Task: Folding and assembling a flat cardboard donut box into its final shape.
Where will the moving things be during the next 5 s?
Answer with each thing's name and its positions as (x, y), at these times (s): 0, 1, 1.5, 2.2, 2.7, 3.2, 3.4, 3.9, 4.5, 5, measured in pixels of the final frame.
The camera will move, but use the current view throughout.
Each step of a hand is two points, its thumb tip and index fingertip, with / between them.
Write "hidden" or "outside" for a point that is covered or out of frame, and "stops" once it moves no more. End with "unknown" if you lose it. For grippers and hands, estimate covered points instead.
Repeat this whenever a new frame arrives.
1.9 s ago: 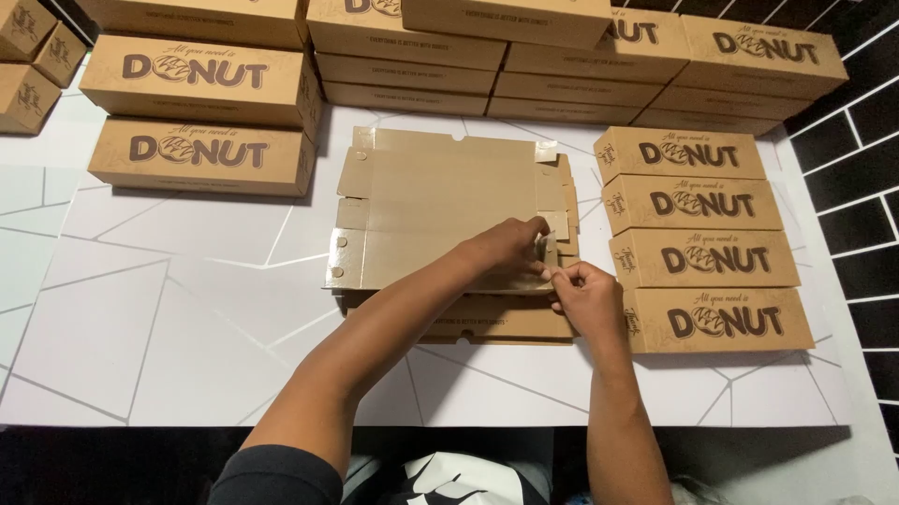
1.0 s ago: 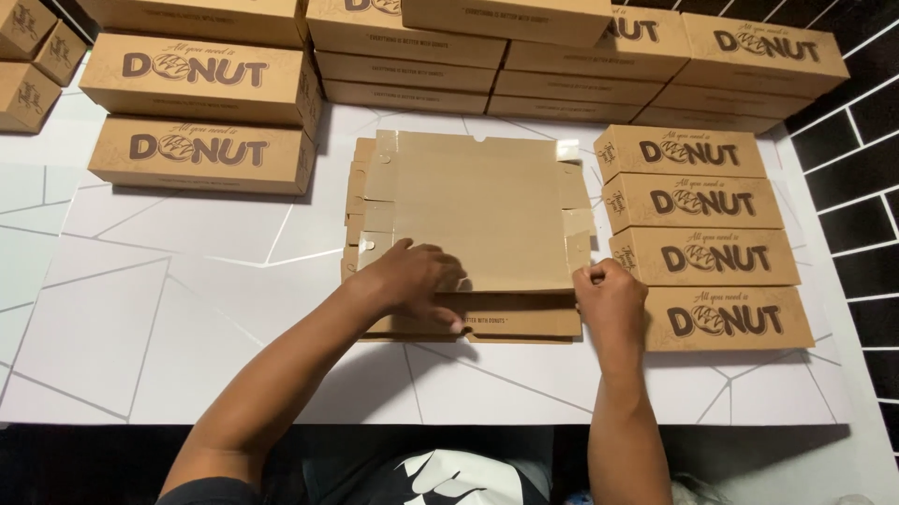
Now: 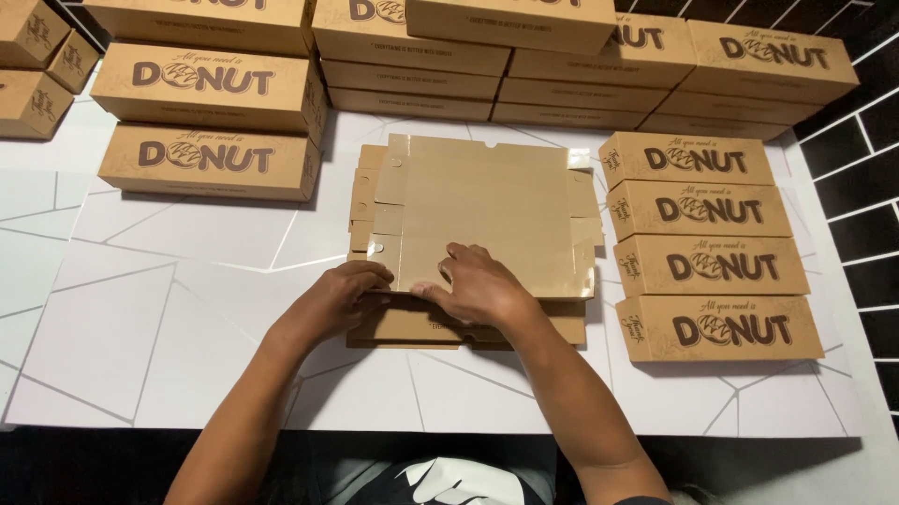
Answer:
left hand: (380, 300)/(388, 291) (391, 280)/(386, 260) (395, 278)/(381, 244) (387, 279)/(362, 236) (387, 265)/(381, 248) (388, 263)/(377, 245) (386, 261)/(376, 247) (390, 263)/(383, 251) (393, 266)/(383, 252) (398, 266)/(388, 257)
right hand: (415, 285)/(444, 275) (437, 304)/(448, 292) (433, 299)/(438, 280) (430, 300)/(431, 282) (419, 305)/(412, 280) (417, 291)/(406, 278) (417, 294)/(406, 277) (416, 289)/(404, 273) (415, 288)/(402, 271) (417, 291)/(410, 280)

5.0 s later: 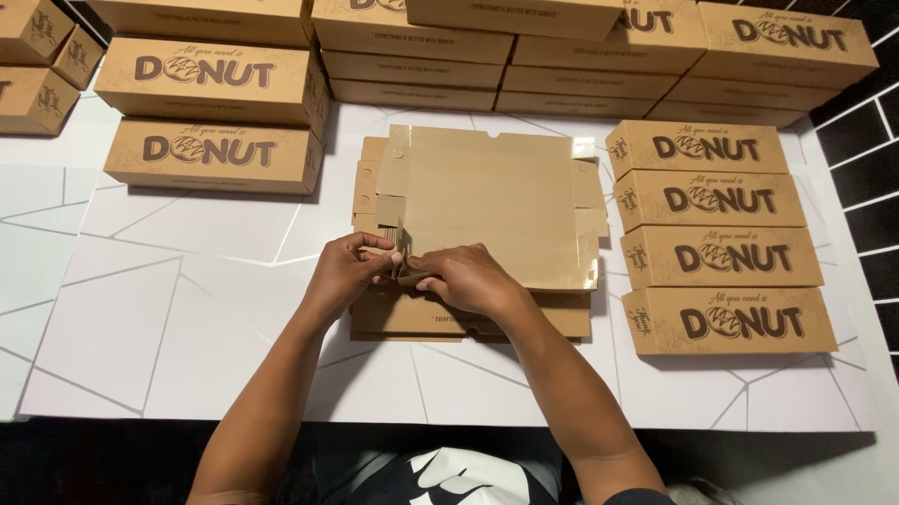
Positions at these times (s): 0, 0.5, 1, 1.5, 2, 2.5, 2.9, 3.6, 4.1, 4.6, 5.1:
brown cardboard donut box: (490, 210) (490, 211) (489, 210) (489, 210) (491, 210) (489, 210) (489, 212) (471, 214) stops
left hand: (401, 260)/(391, 251) (407, 263)/(394, 244) (398, 261)/(395, 231) (401, 270)/(403, 216) (406, 268)/(403, 215) (406, 265)/(404, 213) (402, 264)/(400, 219) (387, 275)/(383, 231) (380, 235)/(343, 210) (378, 242)/(373, 200) (383, 214)/(383, 193)
right hand: (419, 284)/(412, 274) (426, 284)/(430, 286) (426, 284)/(431, 287) (425, 283)/(431, 287) (426, 284)/(433, 289) (425, 282)/(432, 287) (431, 292)/(434, 292) (465, 295)/(471, 281) (422, 310)/(433, 283) (429, 305)/(433, 282) (423, 302)/(433, 280)

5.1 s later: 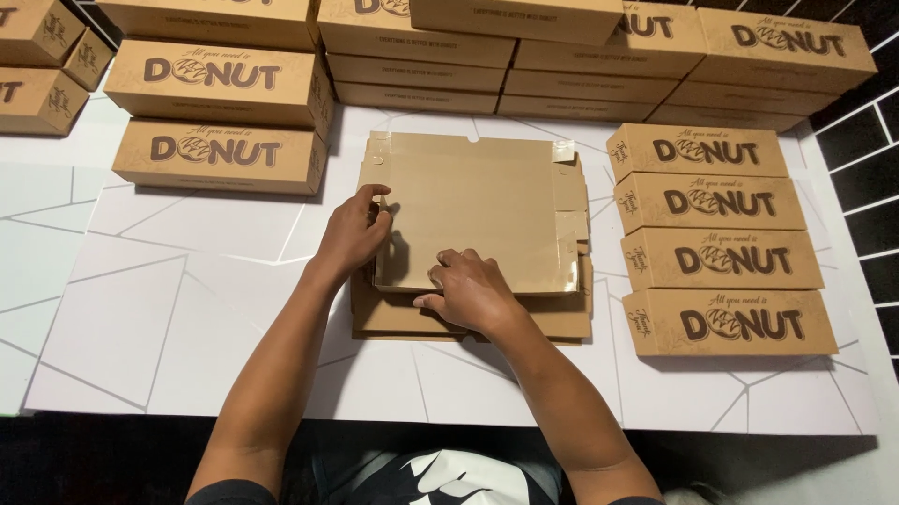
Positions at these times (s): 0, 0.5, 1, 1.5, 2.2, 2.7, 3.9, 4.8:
brown cardboard donut box: (472, 215) (475, 214) (477, 251) (481, 234) (482, 223) stops
left hand: (385, 214)/(386, 193) (365, 228)/(381, 215) (373, 245)/(381, 243) (377, 230)/(383, 224) (384, 223)/(384, 218) (381, 220)/(380, 215) (383, 219)/(377, 213) (374, 215)/(363, 210)
right hand: (424, 302)/(434, 280) (420, 305)/(434, 281) (494, 265)/(457, 249) (397, 244)/(413, 247) (390, 241)/(386, 238) (394, 239)/(383, 234) (391, 239)/(382, 233) (403, 263)/(387, 229)

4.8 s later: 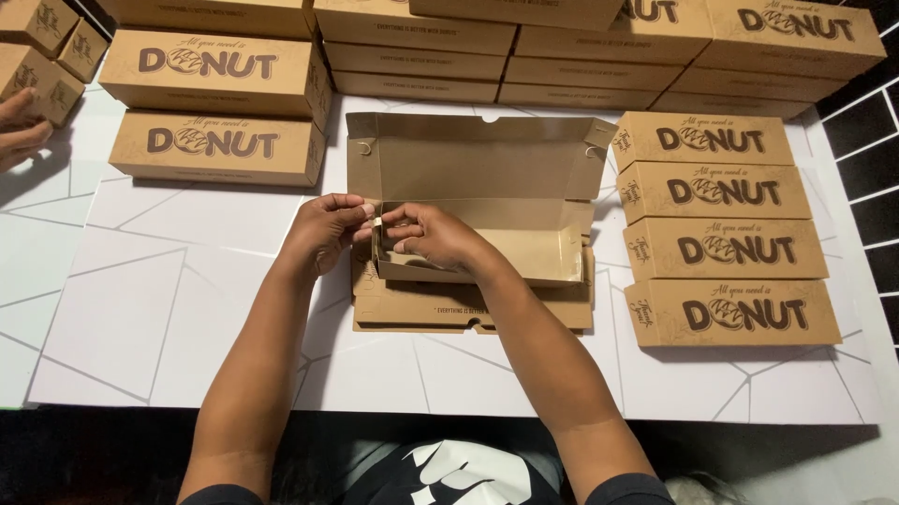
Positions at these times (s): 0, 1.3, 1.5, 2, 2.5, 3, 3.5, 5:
brown cardboard donut box: (480, 208) (479, 217) (479, 215) (479, 243) (477, 250) (476, 248) (474, 243) (466, 202)
left hand: (374, 206)/(362, 201) (387, 218)/(370, 215) (388, 232)/(357, 207) (378, 234)/(351, 200) (377, 225)/(342, 190) (374, 233)/(360, 215) (370, 230)/(362, 214) (523, 291)/(537, 254)
right hand: (403, 254)/(387, 220) (394, 240)/(385, 234) (404, 247)/(386, 235) (475, 261)/(487, 273) (550, 279)/(521, 269) (555, 305)/(569, 313) (577, 228)/(581, 219) (549, 218)/(551, 205)

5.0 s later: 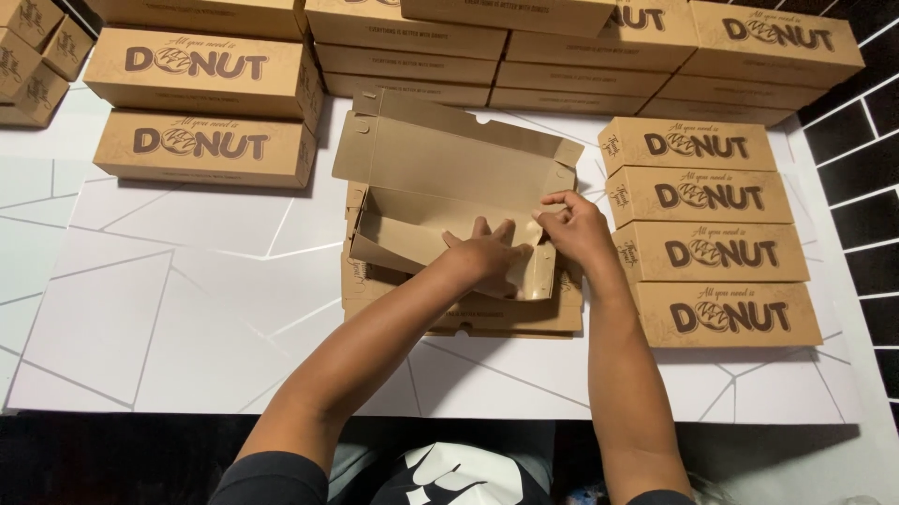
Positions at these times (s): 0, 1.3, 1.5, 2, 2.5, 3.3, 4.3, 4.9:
brown cardboard donut box: (457, 205) (459, 209) (457, 211) (457, 213) (459, 211) (455, 213) (468, 243) (465, 234)
left hand: (514, 293)/(527, 256) (523, 245)/(529, 225) (535, 251)/(531, 244) (529, 243)/(532, 251) (529, 250)/(539, 245) (540, 239)/(535, 242) (380, 230)/(376, 241) (370, 222)/(378, 224)
right hand: (539, 221)/(541, 208) (554, 248)/(552, 254) (554, 237)/(552, 245) (549, 231)/(547, 235) (553, 232)/(552, 236) (547, 226)/(546, 229) (553, 245)/(555, 252) (561, 227)/(563, 233)

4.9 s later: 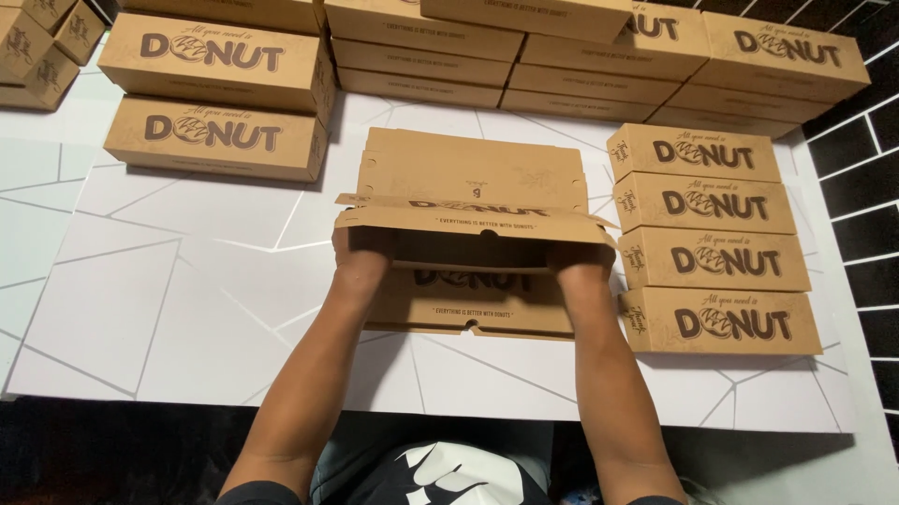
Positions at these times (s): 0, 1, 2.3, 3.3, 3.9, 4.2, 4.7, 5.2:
left hand: (382, 215)/(390, 218) (384, 223)/(392, 220) (415, 269)/(415, 251) (431, 270)/(420, 215) (425, 265)/(438, 244) (420, 266)/(434, 245) (419, 269)/(432, 245) (413, 274)/(426, 200)
right hand: (570, 227)/(571, 234) (603, 220)/(609, 225) (550, 278)/(557, 257) (543, 275)/(546, 234) (522, 269)/(526, 246) (507, 267)/(510, 251) (544, 273)/(548, 250) (551, 283)/(587, 230)

